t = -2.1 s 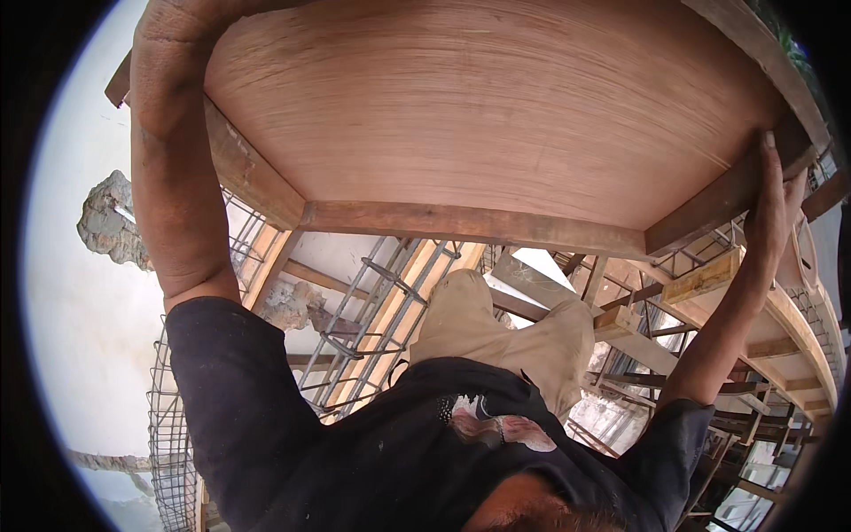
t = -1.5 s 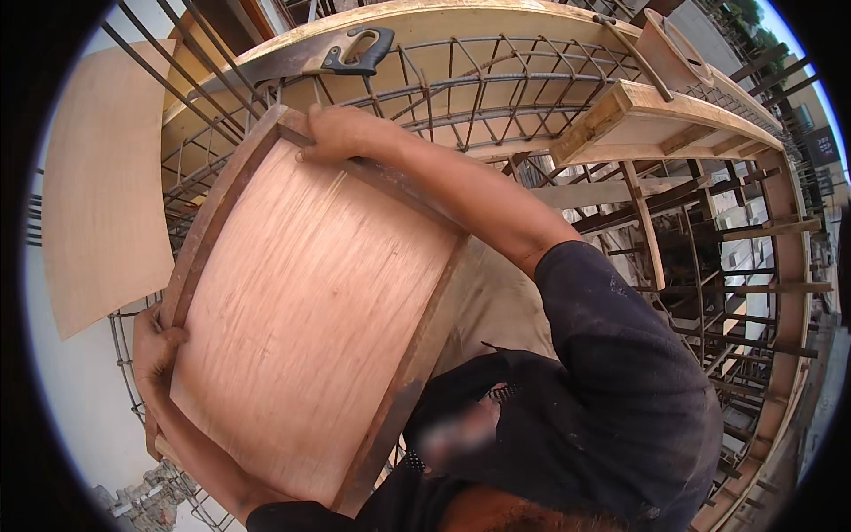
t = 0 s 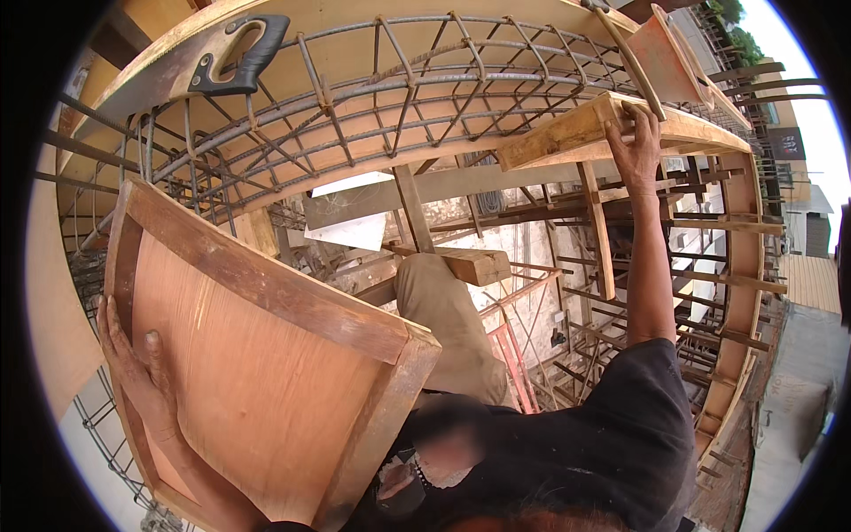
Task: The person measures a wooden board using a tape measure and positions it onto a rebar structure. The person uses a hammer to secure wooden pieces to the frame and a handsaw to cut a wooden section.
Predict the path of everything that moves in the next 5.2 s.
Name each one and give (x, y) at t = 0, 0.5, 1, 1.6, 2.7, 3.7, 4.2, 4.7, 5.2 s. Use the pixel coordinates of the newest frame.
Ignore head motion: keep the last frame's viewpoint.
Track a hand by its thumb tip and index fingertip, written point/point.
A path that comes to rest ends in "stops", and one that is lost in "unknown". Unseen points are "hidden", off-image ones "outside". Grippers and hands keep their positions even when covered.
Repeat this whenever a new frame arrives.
wood-framed plywood panel: (253, 372) (240, 369) (247, 373) (244, 404) (278, 445) (270, 411) stops
handsaw with black grip: (173, 72) (173, 72) (162, 86) (737, 230) (707, 254) (698, 227) (684, 194) (686, 197) (697, 224)
left hand: (143, 329)/(109, 296) (186, 305)/(150, 282) (188, 315)/(153, 295) (214, 273)/(176, 245) (289, 218)/(218, 179) (567, 144)/(545, 101) (555, 142)/(535, 102) (552, 145)/(526, 98) (556, 146)/(533, 101)
right hand: (609, 122)/(625, 104) (474, 124)/(475, 101) (222, 114)/(231, 87) (685, 333)/(673, 275) (694, 302)/(694, 277) (676, 292)/(687, 268) (672, 272)/(682, 249) (673, 267)/(682, 242) (678, 301)/(693, 276)

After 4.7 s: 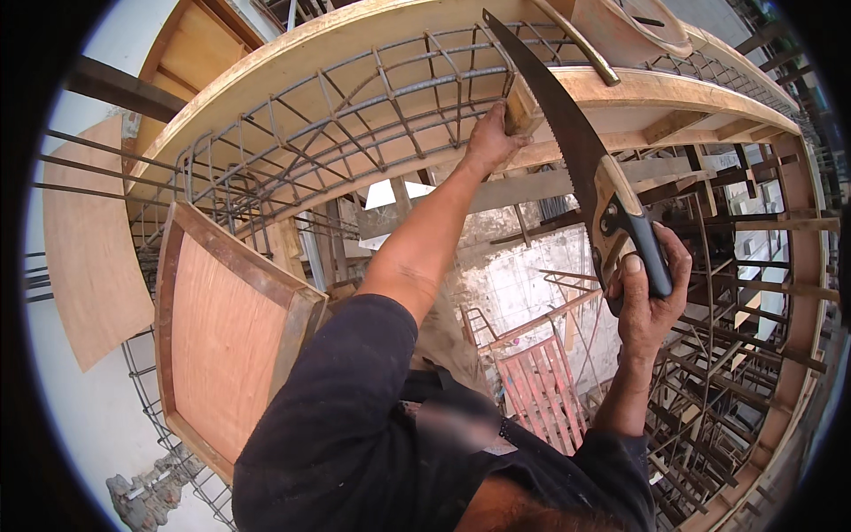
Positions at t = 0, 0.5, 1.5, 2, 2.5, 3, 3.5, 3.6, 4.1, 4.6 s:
handsaw with black grip: (590, 160) (602, 191) (604, 210) (589, 171) (575, 153) (575, 175) (576, 155) (574, 149) (579, 156) (577, 234)
left hand: (528, 141)/(498, 99) (531, 141)/(504, 100) (532, 142)/(504, 102) (531, 145)/(506, 106) (527, 141)/(506, 106) (523, 146)/(502, 108) (512, 55)/(502, 51) (623, 59)/(603, 33) (575, 104)/(565, 85) (573, 100)/(559, 72)
right hand: (628, 261)/(650, 229) (636, 307)/(663, 275) (627, 324)/(657, 295) (619, 285)/(641, 256) (605, 255)/(624, 230) (597, 281)/(622, 258) (593, 251)/(618, 226) (592, 253)/(614, 224) (583, 245)/(615, 215) (587, 356)/(618, 329)

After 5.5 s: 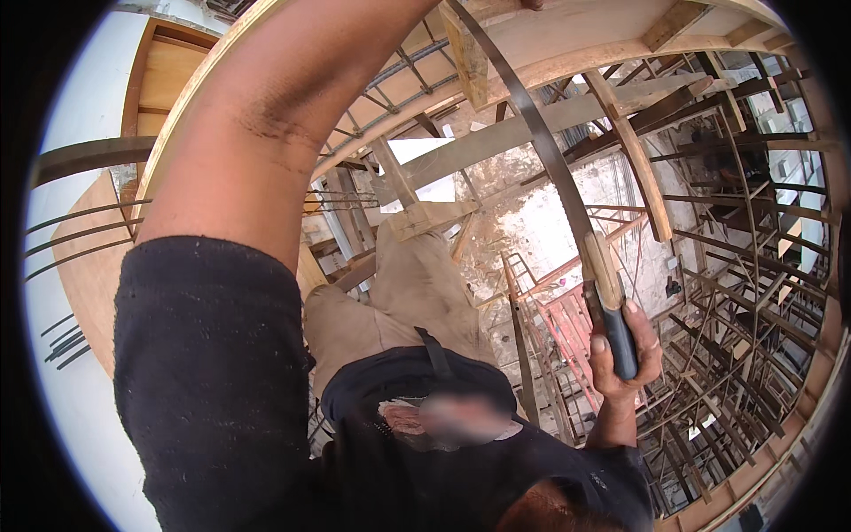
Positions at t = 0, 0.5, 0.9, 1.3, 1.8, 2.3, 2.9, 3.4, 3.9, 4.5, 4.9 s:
handsaw with black grip: (558, 170) (561, 175) (548, 162) (519, 78) (530, 108) (549, 160) (551, 162) (536, 120) (517, 54) (523, 88) (510, 65)
left hand: (525, 7)/outside (529, 6)/outside (530, 9)/outside (536, 2)/outside (536, 11)/outside (522, 4)/outside (527, 2)/outside (534, 6)/outside (546, 0)/outside (538, 5)/outside outside
right hand: (591, 322)/(623, 288) (589, 326)/(623, 290) (585, 305)/(617, 269) (556, 207)/(588, 166) (569, 240)/(602, 202) (589, 312)/(616, 273) (583, 314)/(617, 279) (569, 258)/(601, 222) (556, 169)/(587, 127) (556, 214)/(589, 172) (541, 181)/(572, 142)

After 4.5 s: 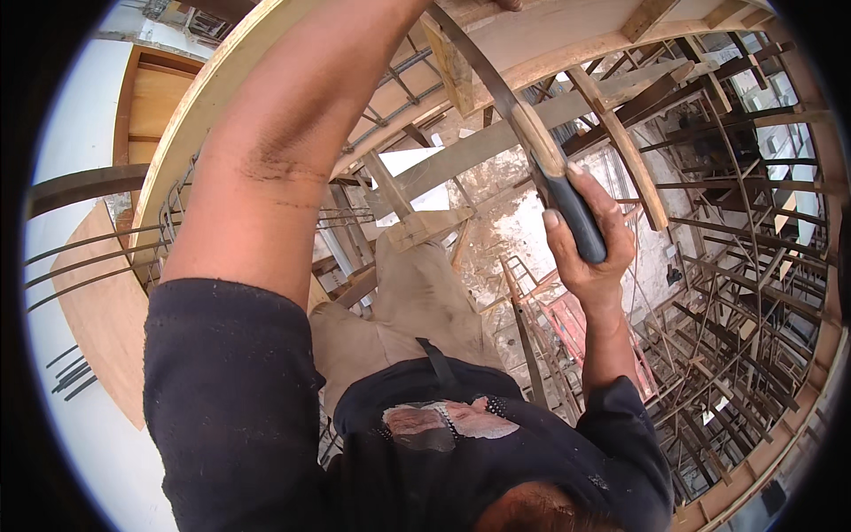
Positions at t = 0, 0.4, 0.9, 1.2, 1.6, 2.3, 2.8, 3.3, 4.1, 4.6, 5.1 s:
handsaw with black grip: (503, 93) (488, 71) (512, 120) (485, 59) (500, 81) (538, 176) (476, 71) (521, 138) (539, 168) (526, 157) (509, 123)
right hand: (548, 216)/(577, 171) (530, 185)/(557, 143) (549, 245)/(577, 208) (527, 172)/(557, 125) (544, 196)/(574, 156) (578, 318)/(604, 291) (519, 178)/(537, 134) (561, 254)/(571, 218) (585, 301)/(590, 267) (577, 284)/(580, 250) (550, 226)/(554, 187)

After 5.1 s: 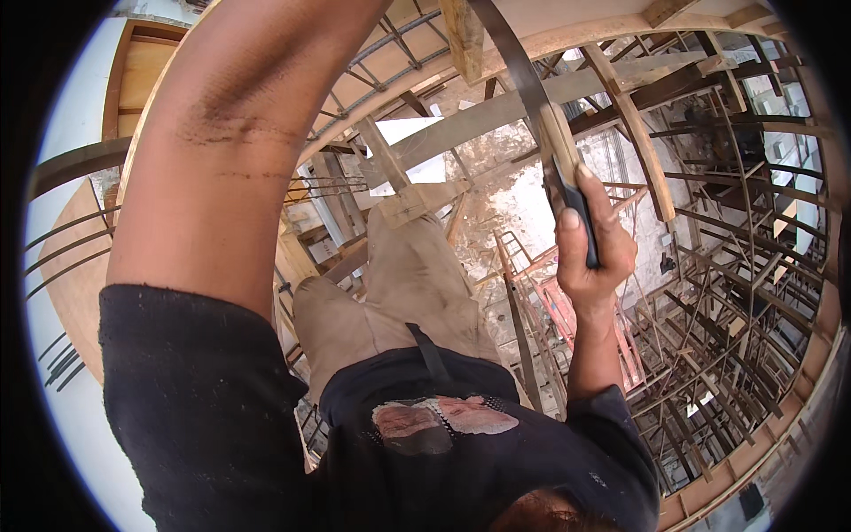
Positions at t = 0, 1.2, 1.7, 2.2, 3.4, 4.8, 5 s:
handsaw with black grip: (532, 90) (554, 143) (545, 126) (518, 72) (563, 141) (516, 50) (505, 53)
right hand: (568, 209)/(577, 166) (592, 289)/(600, 254) (579, 267)/(587, 230) (552, 185)/(564, 140) (609, 304)/(619, 267) (557, 156)/(571, 109) (545, 152)/(557, 104)

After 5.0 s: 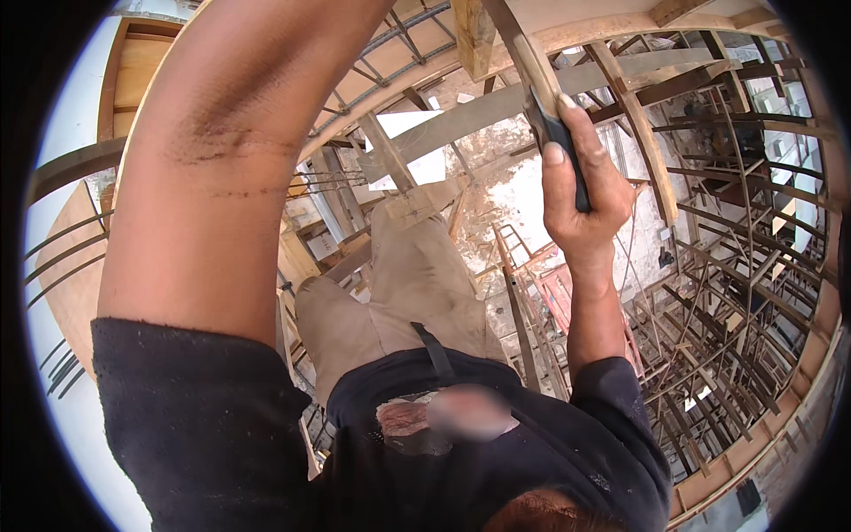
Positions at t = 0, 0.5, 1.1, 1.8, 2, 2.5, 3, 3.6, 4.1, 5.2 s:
handsaw with black grip: (524, 53) (534, 104) (550, 118) (528, 89) (548, 104) (532, 60) (527, 50) (526, 77) (549, 129) (534, 49)
right hand: (561, 157)/(576, 109) (567, 223)/(584, 185) (574, 235)/(586, 198) (555, 199)/(568, 164) (565, 199)/(577, 163) (555, 158)/(569, 119) (547, 132)/(560, 91) (554, 177)/(567, 142) (577, 242)/(584, 210) (558, 127)/(570, 85)

